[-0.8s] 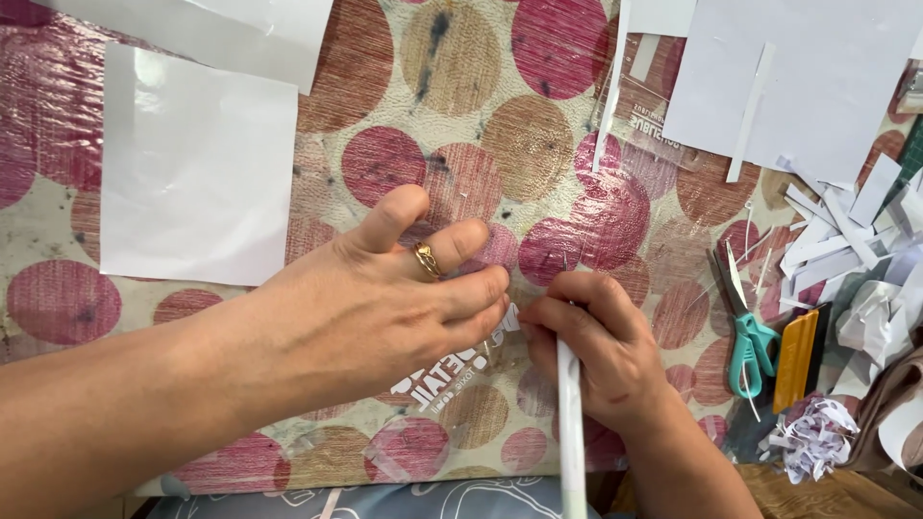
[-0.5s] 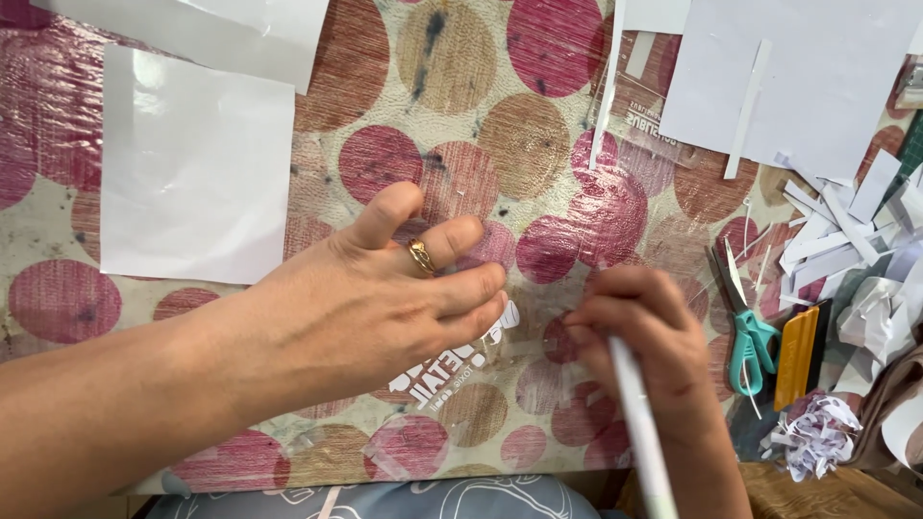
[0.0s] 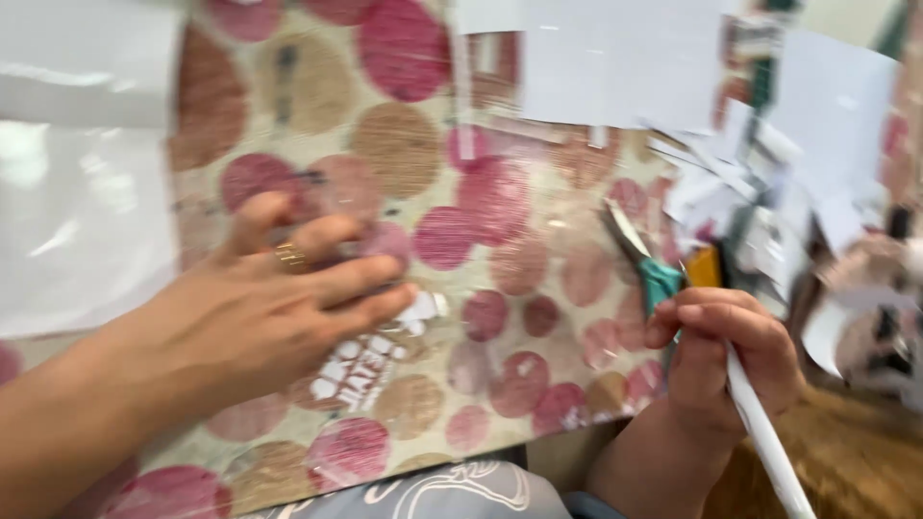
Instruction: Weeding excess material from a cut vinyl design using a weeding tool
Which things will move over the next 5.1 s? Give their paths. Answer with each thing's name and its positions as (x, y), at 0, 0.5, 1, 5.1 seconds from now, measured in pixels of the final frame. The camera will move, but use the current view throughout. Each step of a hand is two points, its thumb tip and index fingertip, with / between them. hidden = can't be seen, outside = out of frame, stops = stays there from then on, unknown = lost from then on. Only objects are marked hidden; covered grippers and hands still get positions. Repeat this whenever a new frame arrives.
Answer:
white pen-shaped weeding tool: (751, 408) (787, 499) (758, 503) outside
left hand: (297, 325)/(401, 295) (321, 312)/(409, 254) (365, 318)/(380, 286) outside
right hand: (701, 314)/(695, 318) (747, 397)/(739, 389) (725, 419)/(740, 417) (756, 477)/(754, 474)

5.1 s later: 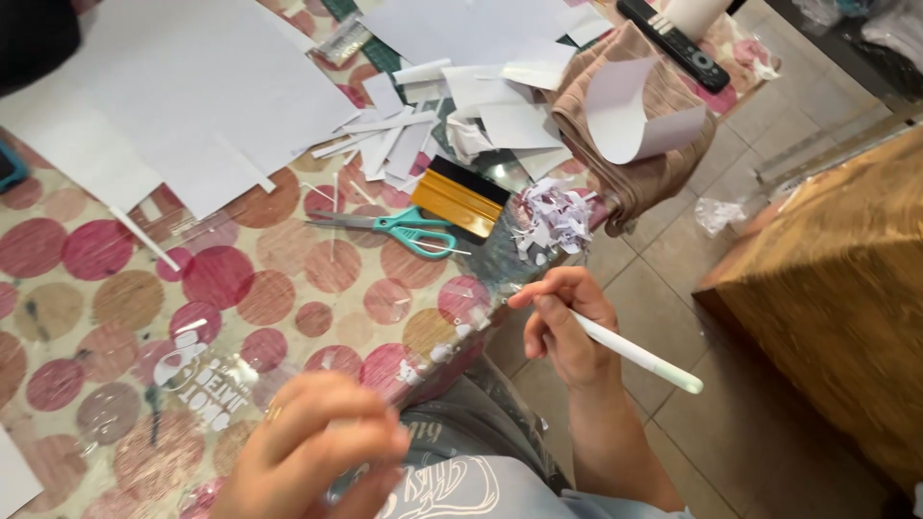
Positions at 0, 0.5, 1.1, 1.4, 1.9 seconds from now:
white pen-shaped weeding tool: (613, 342) (544, 347) (606, 328) (625, 312) (610, 306)
left hand: (407, 460)/(402, 448) (402, 372)/(403, 336) (380, 380)/(378, 342) (384, 385)/(392, 352) (384, 411)/(392, 373)
right hand: (545, 296)/(546, 295) (456, 324)/(459, 321) (547, 293)/(533, 288) (575, 274)/(574, 267) (557, 264)/(564, 259)

